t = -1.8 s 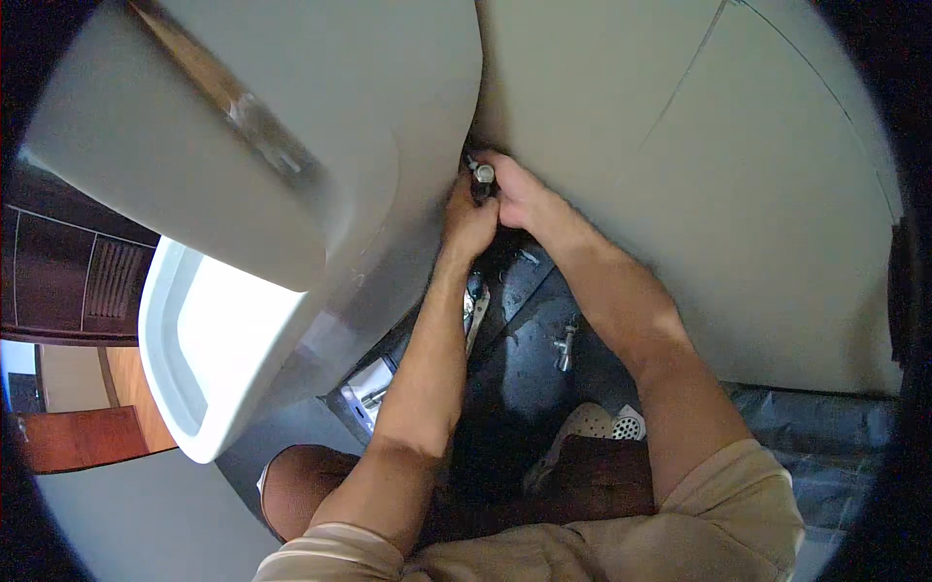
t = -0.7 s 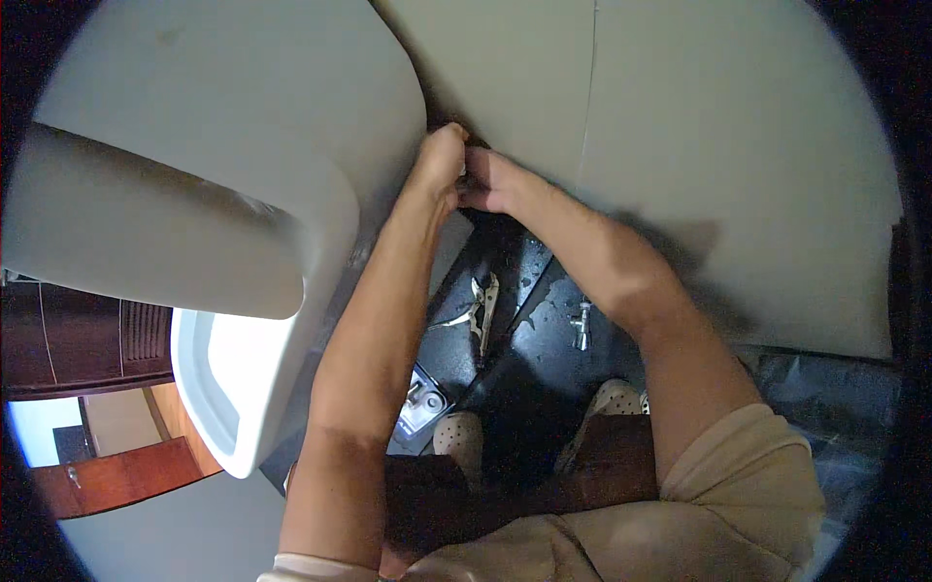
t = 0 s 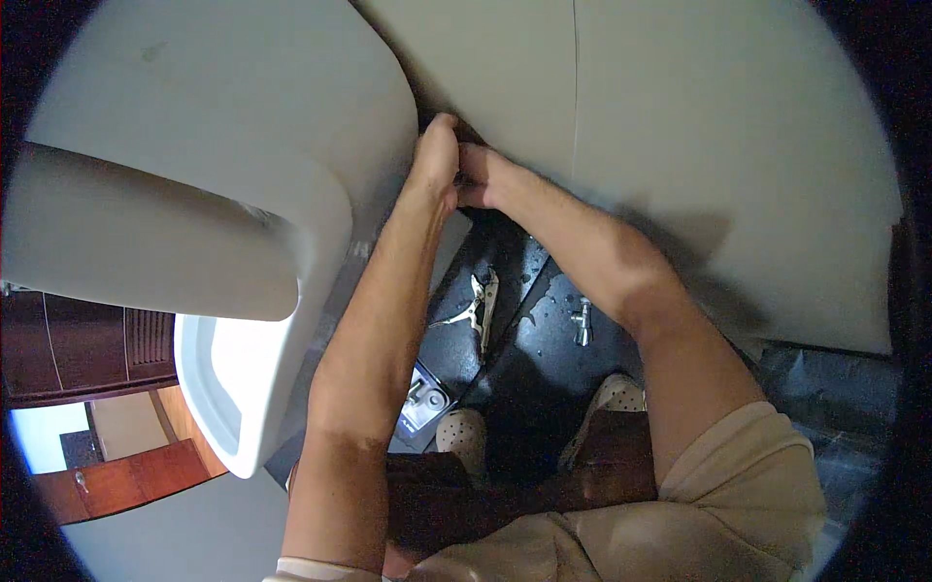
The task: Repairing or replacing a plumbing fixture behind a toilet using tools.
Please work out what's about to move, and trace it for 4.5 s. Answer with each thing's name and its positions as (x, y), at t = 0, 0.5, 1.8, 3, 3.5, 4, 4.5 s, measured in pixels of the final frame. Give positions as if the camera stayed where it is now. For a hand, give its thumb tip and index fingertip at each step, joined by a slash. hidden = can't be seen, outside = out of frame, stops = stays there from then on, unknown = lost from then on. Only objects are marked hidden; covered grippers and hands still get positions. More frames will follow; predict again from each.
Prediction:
left hand: (447, 122)/(468, 130) (437, 126)/(462, 138) (469, 202)/(470, 180) (466, 198)/(444, 168) (476, 185)/(448, 153) (468, 186)/(455, 159) (479, 189)/(462, 163)
right hand: (434, 151)/(429, 161) (431, 152)/(426, 163) (444, 156)/(439, 177) (439, 160)/(428, 175) (444, 155)/(434, 169) (443, 158)/(433, 171) (451, 161)/(444, 171)

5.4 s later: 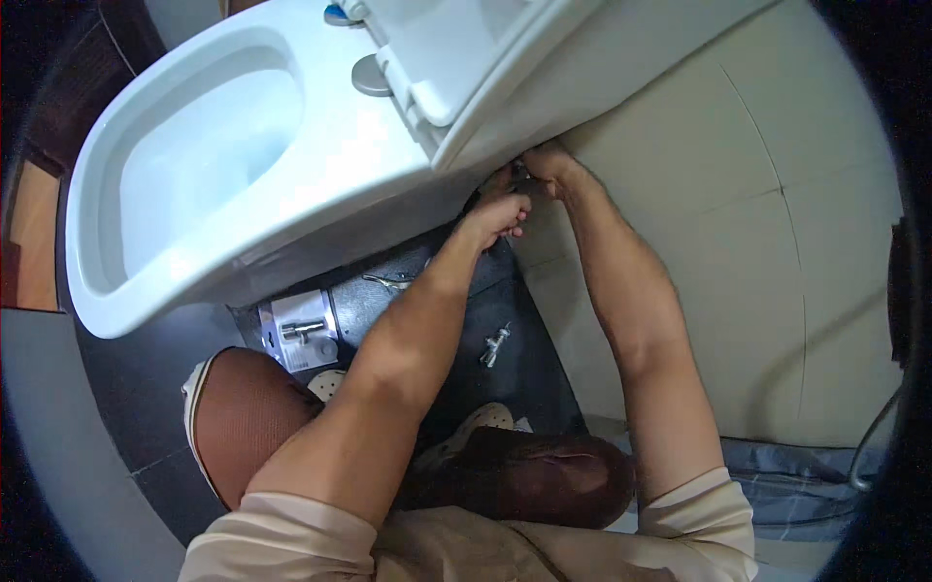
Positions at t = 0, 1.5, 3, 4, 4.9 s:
left hand: (524, 203)/(524, 183) (536, 192)/(540, 175) (544, 181)/(548, 162) (549, 182)/(542, 165) (531, 179)/(528, 165)
right hand: (520, 159)/(518, 171) (525, 157)/(516, 167) (535, 143)/(527, 150) (533, 149)/(524, 158) (529, 150)/(534, 156)

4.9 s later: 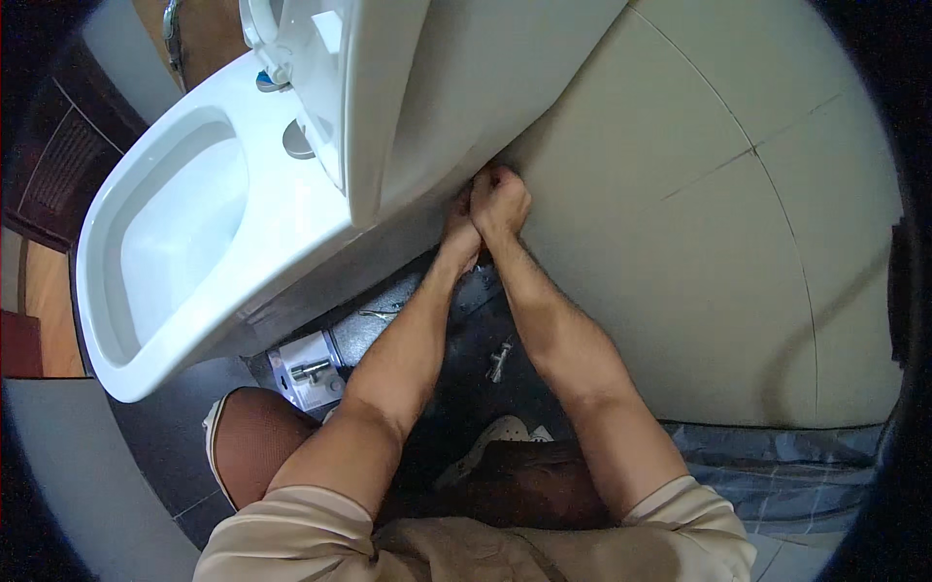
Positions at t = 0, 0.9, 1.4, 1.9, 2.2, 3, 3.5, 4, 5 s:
left hand: (490, 204)/(487, 190) (471, 207)/(474, 199) (474, 212)/(477, 202) (479, 209)/(480, 196) (482, 211)/(475, 200) (478, 212)/(472, 203) (486, 209)/(483, 191) (482, 206)/(477, 180) (479, 216)/(469, 204)
right hand: (483, 177)/(490, 181) (474, 180)/(483, 190) (475, 179)/(480, 192) (476, 177)/(480, 190) (474, 176)/(480, 184) (470, 178)/(477, 193) (469, 175)/(460, 182) (470, 176)/(462, 179) (469, 180)/(474, 188)

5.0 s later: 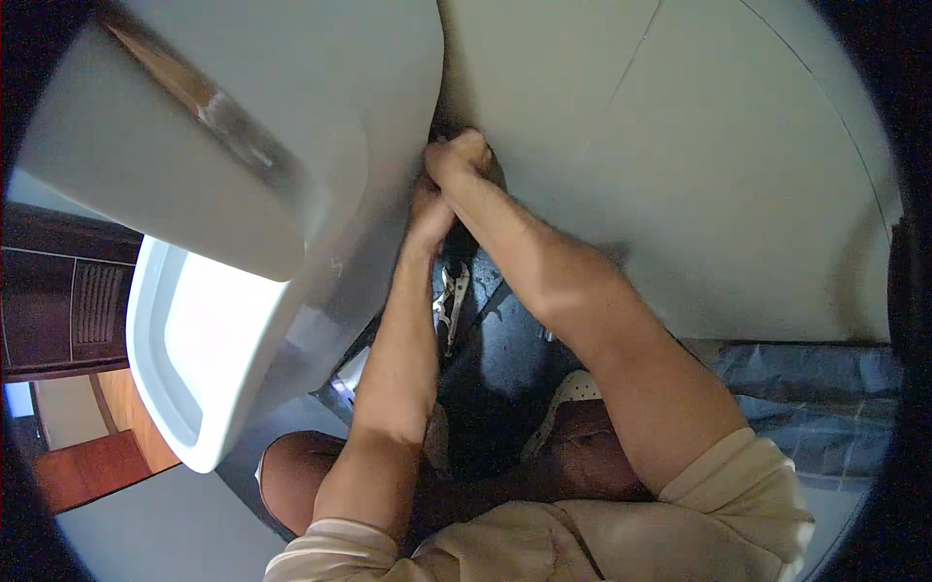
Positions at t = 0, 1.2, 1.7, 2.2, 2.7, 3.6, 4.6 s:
left hand: (464, 184)/(453, 173) (461, 184)/(450, 162) (464, 183)/(452, 159) (454, 186)/(442, 156) (455, 183)/(441, 155) (449, 183)/(436, 157) (441, 186)/(428, 157)
right hand: (440, 150)/(451, 155) (451, 141)/(449, 148) (442, 143)/(435, 148) (442, 143)/(435, 150) (447, 137)/(436, 146) (435, 139)/(426, 150) (434, 133)/(425, 148)

